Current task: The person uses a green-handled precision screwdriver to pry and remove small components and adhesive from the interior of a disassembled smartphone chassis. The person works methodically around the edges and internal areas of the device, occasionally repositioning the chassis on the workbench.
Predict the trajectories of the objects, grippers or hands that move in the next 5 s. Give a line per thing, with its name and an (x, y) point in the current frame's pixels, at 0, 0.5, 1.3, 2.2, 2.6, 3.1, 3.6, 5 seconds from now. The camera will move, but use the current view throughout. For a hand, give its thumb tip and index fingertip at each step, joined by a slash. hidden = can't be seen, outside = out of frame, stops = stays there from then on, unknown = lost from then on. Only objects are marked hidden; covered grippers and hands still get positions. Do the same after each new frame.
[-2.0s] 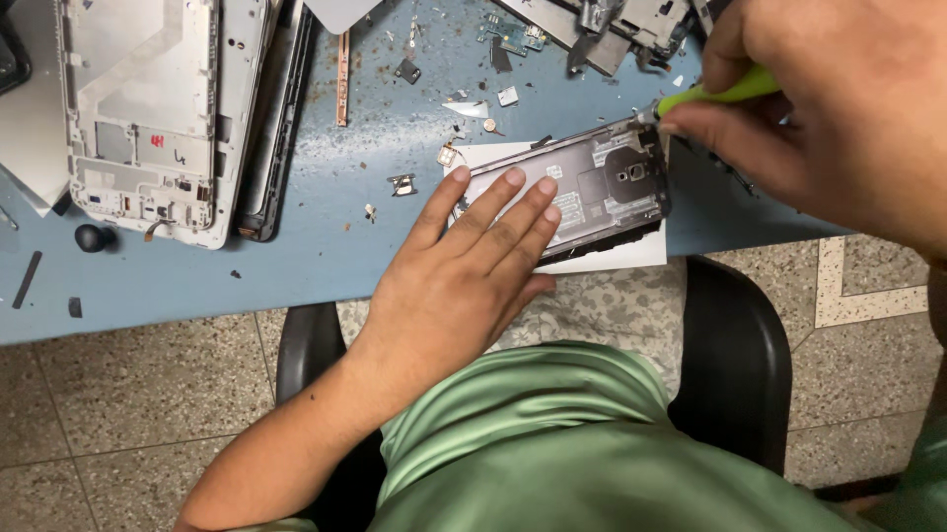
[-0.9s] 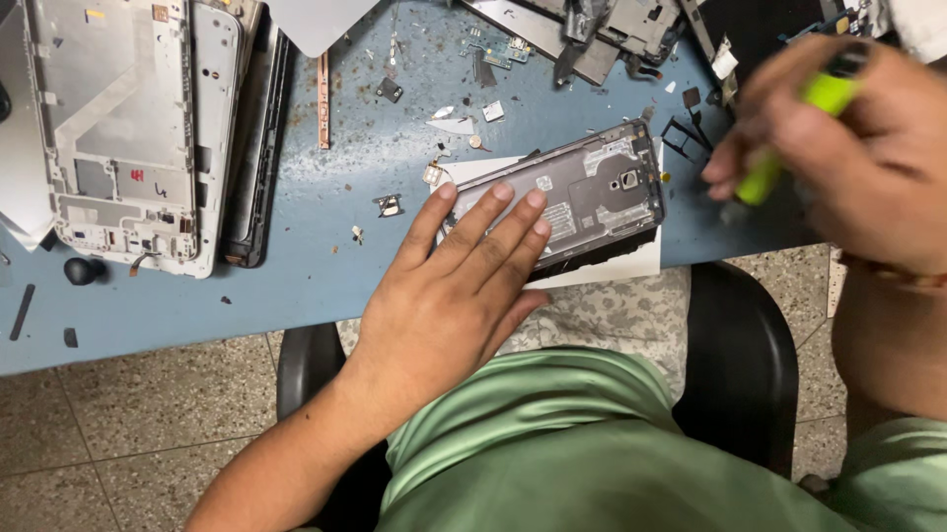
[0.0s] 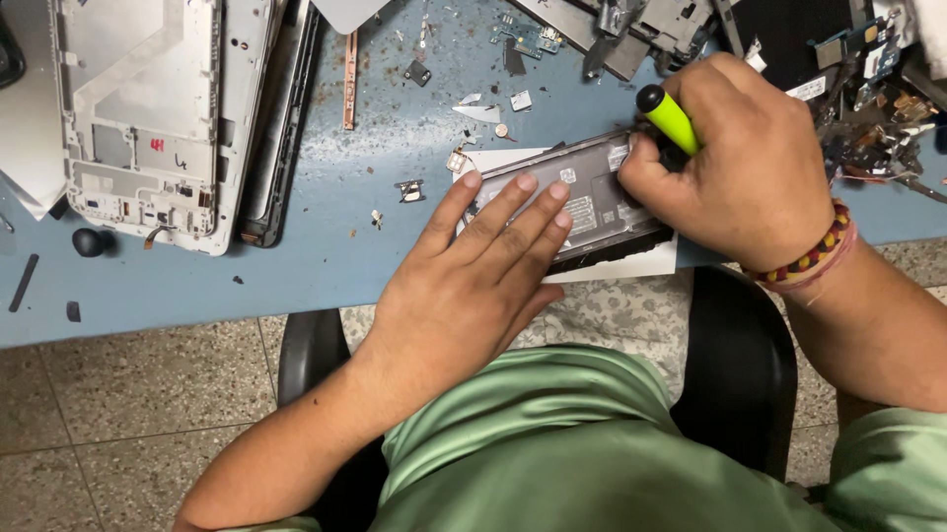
green-handled precision screwdriver: (673, 124) (702, 134) (813, 107) (760, 127) (791, 123) (720, 151) (630, 173) (812, 135)
left hand: (555, 300)/(559, 221) (556, 297)/(560, 221) (556, 293)/(560, 242) (438, 226)/(418, 171) (422, 214)/(433, 166) (449, 236)/(412, 147) (447, 218)/(431, 146) (428, 219)/(444, 158)
right hand: (636, 139)/(671, 110) (671, 142)/(689, 117) (877, 115)/(844, 107) (778, 146)/(797, 116) (821, 142)/(834, 118) (742, 170)/(763, 126) (638, 191)/(651, 139) (880, 152)/(850, 132)

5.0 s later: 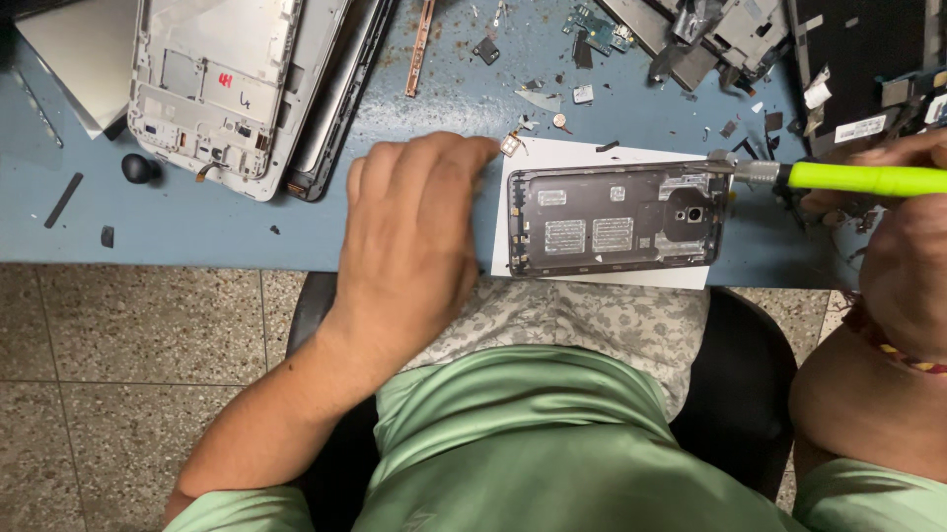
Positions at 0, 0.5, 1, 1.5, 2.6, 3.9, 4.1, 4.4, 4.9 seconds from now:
green-handled precision screwdriver: (851, 177) (817, 204) (719, 231) (737, 239) (727, 249) (857, 186) stops
left hand: (463, 201)/(492, 141) (517, 227)/(557, 153) (522, 217)/(532, 156) (552, 243)/(558, 160) (552, 251)/(552, 169) (573, 296)/(565, 224) stops
right hand: (919, 202)/(889, 179) (849, 220)/(854, 189) (723, 242)/(741, 207) (743, 252)/(762, 214) (733, 262)/(749, 221) (861, 198)/(878, 163) stops

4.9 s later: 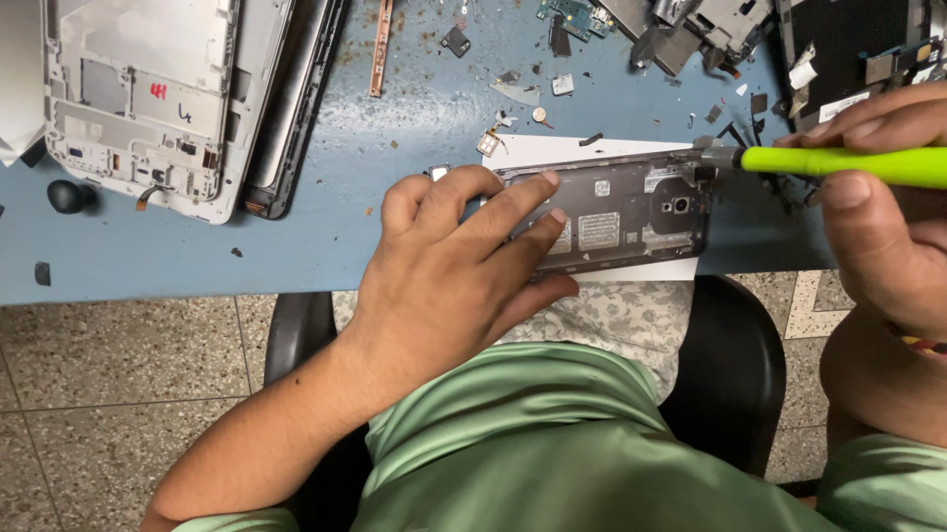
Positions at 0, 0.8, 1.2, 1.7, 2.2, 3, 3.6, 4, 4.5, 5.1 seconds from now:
green-handled precision screwdriver: (843, 163) (838, 162) (835, 161) (833, 161) (843, 166) (814, 235) (816, 254) stops
left hand: (564, 296)/(551, 224) (564, 298)/(552, 226) (564, 299)/(550, 227) (564, 298)/(551, 226) (602, 279)/(598, 217) (625, 256)/(630, 219) (628, 266)/(634, 238) stops
right hand: (843, 176)/(858, 136) (847, 179)/(857, 137) (844, 177)/(853, 142) (845, 175)/(859, 137) (878, 180)/(879, 156) (890, 251)/(890, 212) (887, 272)/(890, 228) (881, 274)/(880, 221) stops

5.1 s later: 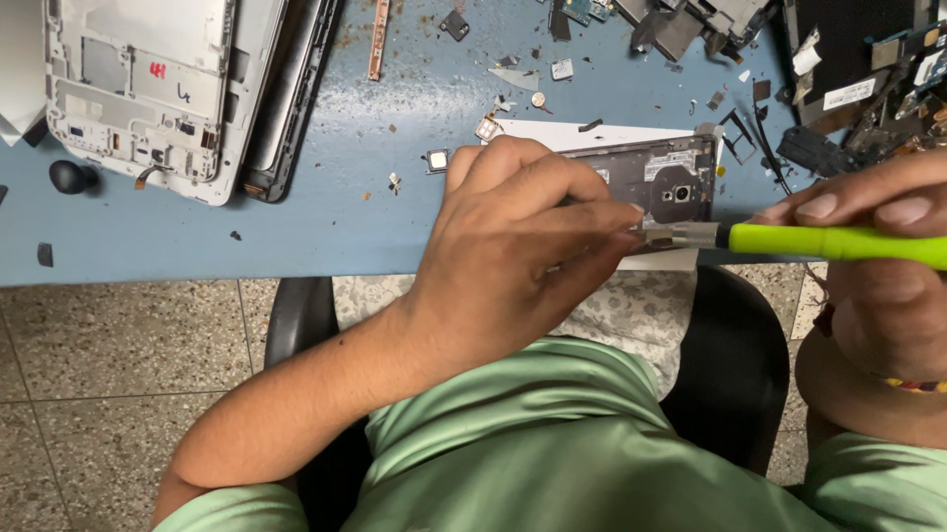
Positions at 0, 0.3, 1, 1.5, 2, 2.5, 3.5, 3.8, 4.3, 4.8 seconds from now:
green-handled precision screwdriver: (814, 242) (838, 206) (839, 152) (836, 150) (831, 155) (831, 130) (804, 144) (817, 124) (829, 118) (821, 126)
left hand: (623, 257)/(630, 221) (599, 237)/(598, 182) (595, 290)/(583, 213) stops
right hand: (889, 258)/(887, 213) (905, 215)/(896, 186) (852, 165)/(875, 136) (835, 157)/(863, 128) (849, 112)/(799, 118) (862, 154)/(795, 114) (825, 159)/(843, 165) (768, 161)/(781, 132) (763, 141)/(749, 118) (846, 114)/(775, 95)

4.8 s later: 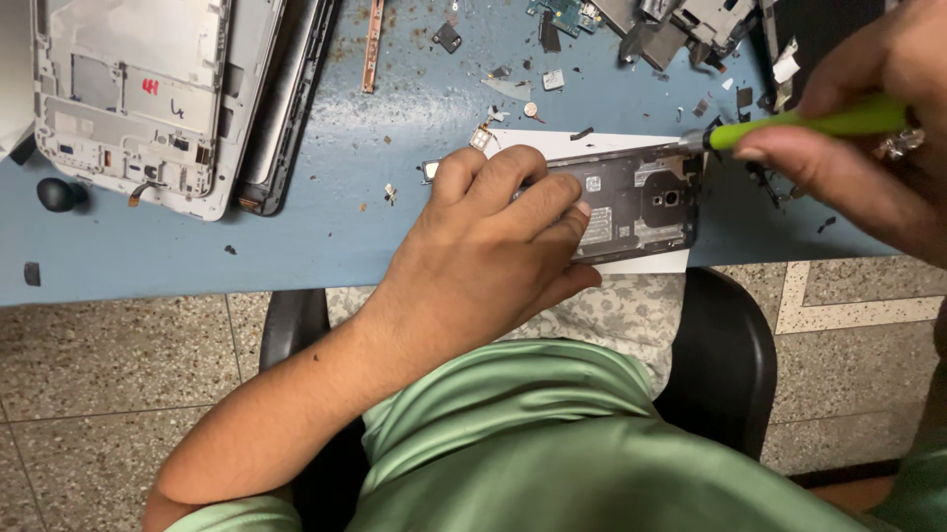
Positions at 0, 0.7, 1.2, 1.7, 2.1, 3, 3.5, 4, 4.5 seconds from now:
green-handled precision screwdriver: (799, 129) (798, 134) (790, 135) (789, 144) (821, 123) (818, 196) (763, 195) (801, 210) (699, 276)
dark gray smartphone chassis: (596, 207) (597, 206) (596, 205) (595, 205) (597, 203) (580, 196) (585, 198) (585, 182) (590, 180)
left hand: (589, 290)/(577, 219) (590, 289)/(579, 219) (588, 292)/(577, 218) (589, 288)/(577, 214) (586, 288)/(580, 219) (510, 300)/(512, 177) (522, 302)/(488, 136) (517, 292)/(509, 141) (510, 291)/(496, 140)
right hand: (822, 117)/(754, 100) (790, 150)/(757, 93) (851, 156)/(763, 113) (759, 167)/(773, 153) (792, 163)/(791, 158) (810, 202)/(779, 168) (724, 209)/(722, 168) (831, 176)/(773, 197) (634, 263)/(669, 247)

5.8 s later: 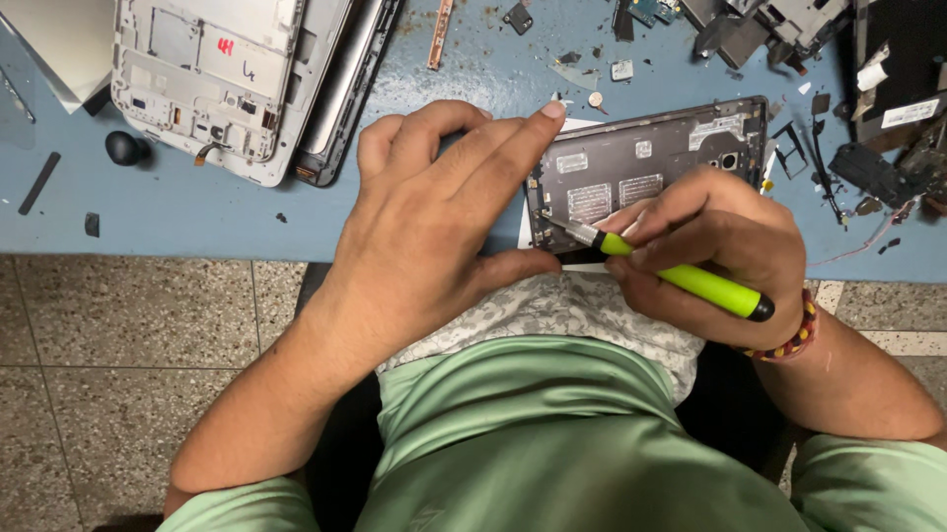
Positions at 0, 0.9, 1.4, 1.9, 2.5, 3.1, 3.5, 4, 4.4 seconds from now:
green-handled precision screwdriver: (669, 269) (671, 273) (662, 248) (658, 249) (649, 248) (655, 249) (669, 247) (661, 245) (680, 265)
right hand: (621, 275)/(646, 265) (619, 276)/(644, 267) (615, 251)/(642, 240) (615, 253)/(637, 240) (609, 253)/(630, 240) (612, 254)/(637, 240) (622, 247)/(650, 239) (618, 245)/(646, 239) (626, 251)/(662, 250)

